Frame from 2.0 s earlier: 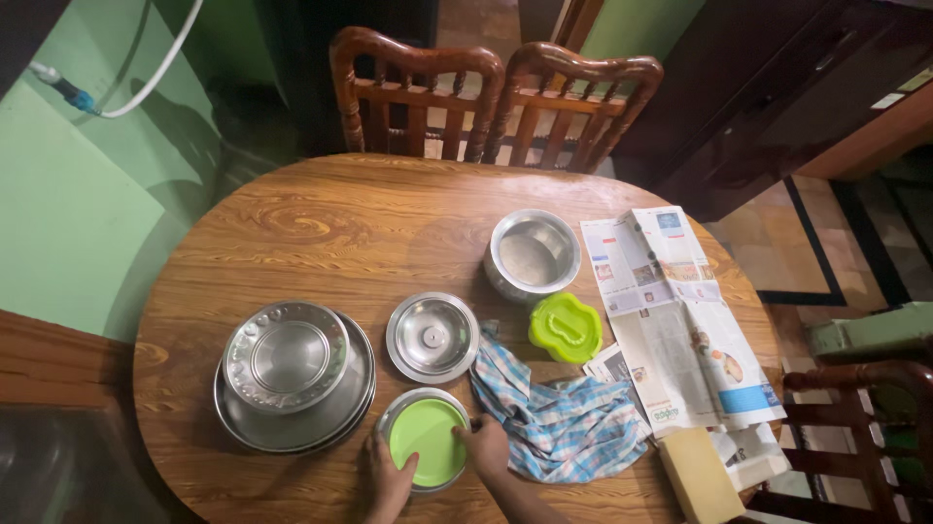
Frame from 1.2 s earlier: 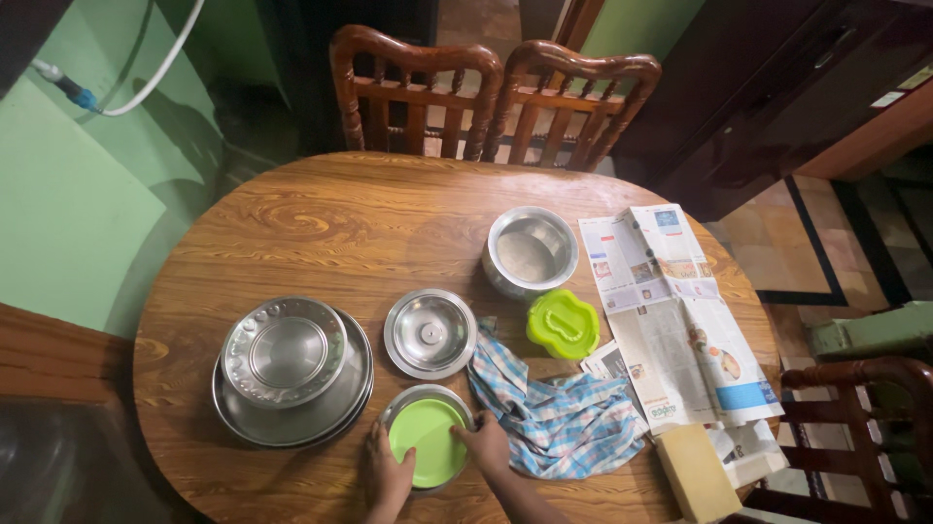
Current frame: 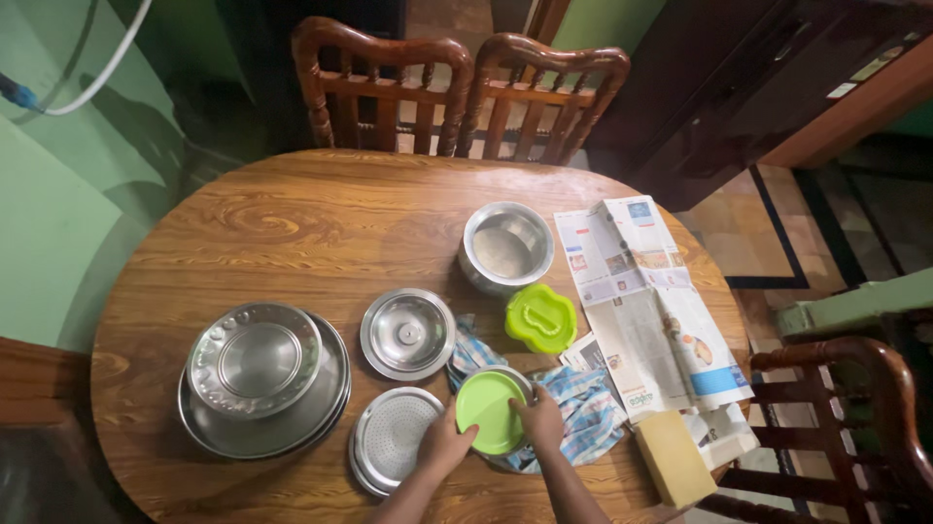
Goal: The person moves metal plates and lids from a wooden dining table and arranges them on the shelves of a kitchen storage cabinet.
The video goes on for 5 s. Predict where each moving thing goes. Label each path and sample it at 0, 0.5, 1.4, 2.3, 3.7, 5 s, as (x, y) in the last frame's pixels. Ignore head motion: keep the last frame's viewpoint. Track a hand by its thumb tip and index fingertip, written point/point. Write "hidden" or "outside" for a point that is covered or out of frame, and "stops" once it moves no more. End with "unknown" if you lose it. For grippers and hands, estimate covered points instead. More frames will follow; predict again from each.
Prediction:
stack of steel lids with knob: (407, 335) (407, 335) (401, 343) (385, 369) outside outside
left hand: (476, 427)/(460, 395) (458, 412)/(449, 416) (386, 361)/(361, 367) (342, 389)/(336, 386) outside unknown
right hand: (511, 401)/(529, 386) (517, 401)/(545, 389) (435, 324)/(444, 318) (432, 348)/(438, 323) outside outside

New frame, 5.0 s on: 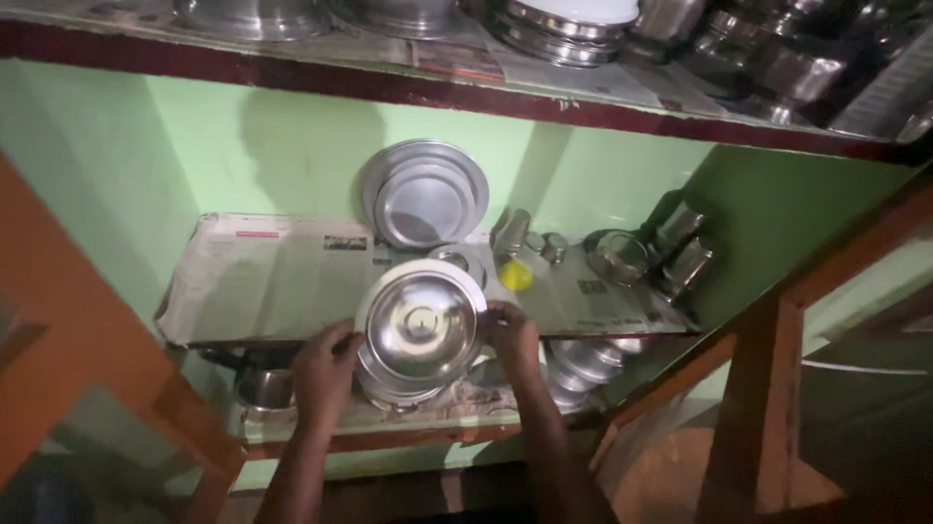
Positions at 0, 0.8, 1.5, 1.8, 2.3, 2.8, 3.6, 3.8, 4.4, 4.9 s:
stack of steel lids with knob: (421, 325) (411, 201) (412, 204) (414, 206) (413, 207) (414, 206) stops
small round steel dish: (459, 262) (459, 262) (459, 262) (459, 262) (459, 262) (459, 262) (448, 267) (451, 271) (467, 278) (467, 282)
left hand: (361, 337)/(349, 324) (353, 197)/(346, 195) (360, 202)/(355, 201) (362, 204)/(359, 203) (364, 202)/(360, 202) (365, 208)/(360, 211) (413, 252)/(415, 266) (415, 251)/(416, 270) (426, 266)/(427, 291) (456, 341)/(446, 276)
right hand: (484, 322)/(484, 308) (460, 203)/(465, 195) (460, 206)/(465, 202) (463, 208)/(466, 200) (462, 207)/(467, 203) (460, 206)/(466, 202) (480, 259)/(486, 255) (484, 259)/(491, 256) (504, 271)/(508, 269) (480, 316)/(494, 283)

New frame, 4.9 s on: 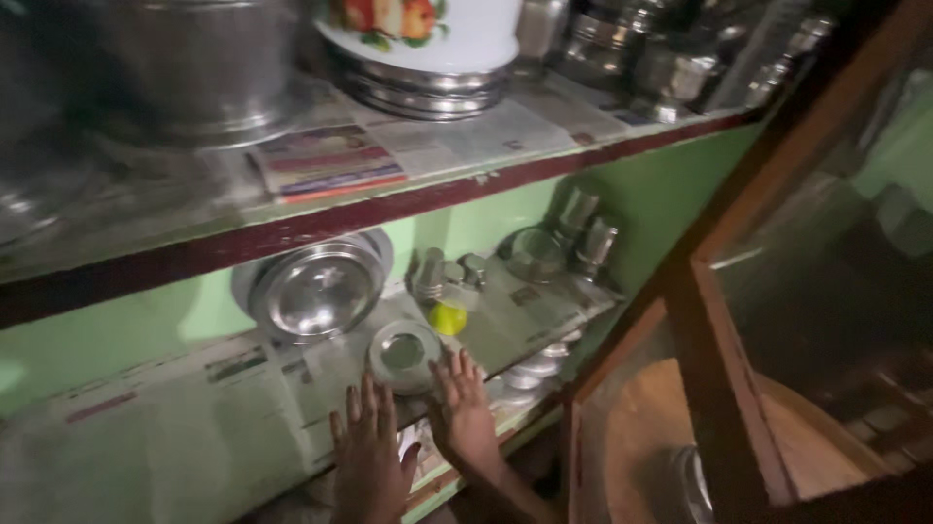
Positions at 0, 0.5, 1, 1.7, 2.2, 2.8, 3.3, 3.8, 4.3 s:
left hand: (422, 445)/(383, 377) outside/(499, 499) outside outside outside outside outside outside outside
right hand: (437, 403)/(439, 360) outside/(553, 492) outside outside outside outside outside outside outside

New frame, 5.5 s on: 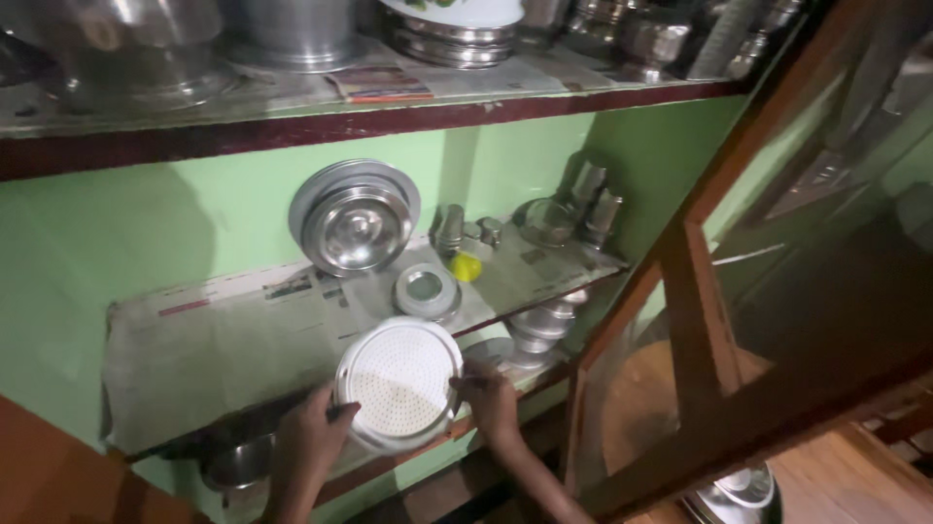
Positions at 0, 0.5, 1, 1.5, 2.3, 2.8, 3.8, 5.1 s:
stack of perforated steel plates: (399, 383) (370, 281) (355, 221) stops
left hand: (358, 405)/(336, 385) (334, 307)/(315, 285) (324, 251)/(296, 227) (323, 244)/(296, 212) (323, 246)/(297, 216) (326, 245)/(290, 216) (327, 245)/(290, 218) (396, 364)/(358, 303)
right hand: (455, 383)/(460, 365) (424, 282)/(423, 265) (403, 220)/(408, 203) (396, 219)/(404, 201) (396, 216)/(403, 203) (395, 212)/(402, 204) (392, 213)/(405, 198) (413, 325)/(431, 276)

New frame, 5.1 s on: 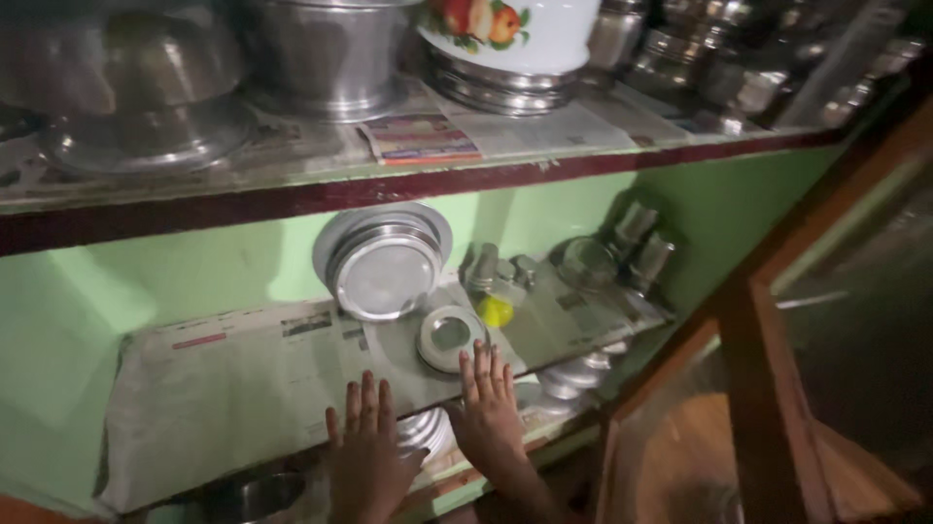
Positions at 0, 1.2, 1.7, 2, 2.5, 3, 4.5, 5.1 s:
left hand: (424, 453)/(384, 379) outside outside outside outside outside outside outside
right hand: (445, 406)/(468, 351) outside outside outside outside outside outside outside

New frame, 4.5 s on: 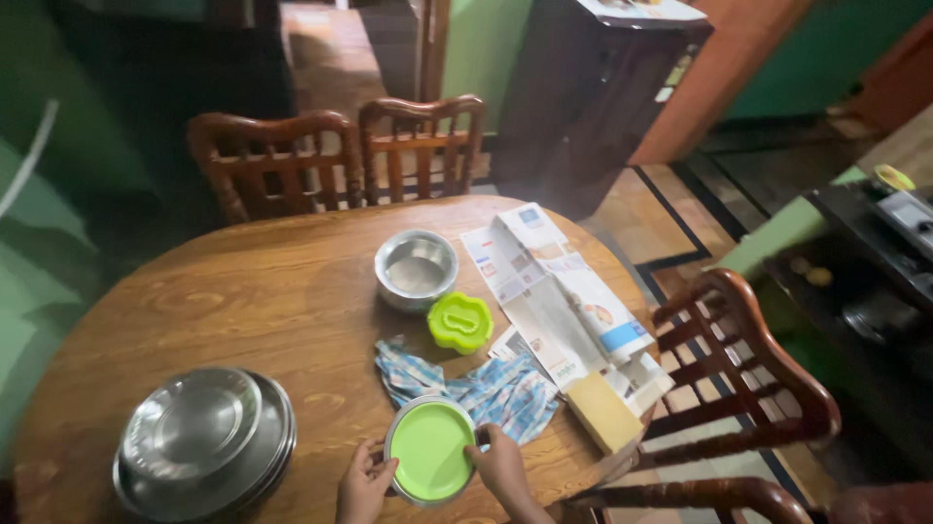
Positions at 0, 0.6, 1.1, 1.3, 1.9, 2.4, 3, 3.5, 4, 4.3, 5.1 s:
green plate nested in steel plates: (432, 451) outside outside outside outside hidden hidden hidden hidden hidden hidden
left hand: (395, 458)/(383, 436) outside/(290, 502) outside outside outside unknown
right hand: (468, 447)/(478, 434) (395, 523)/(404, 502) outside outside outside unknown

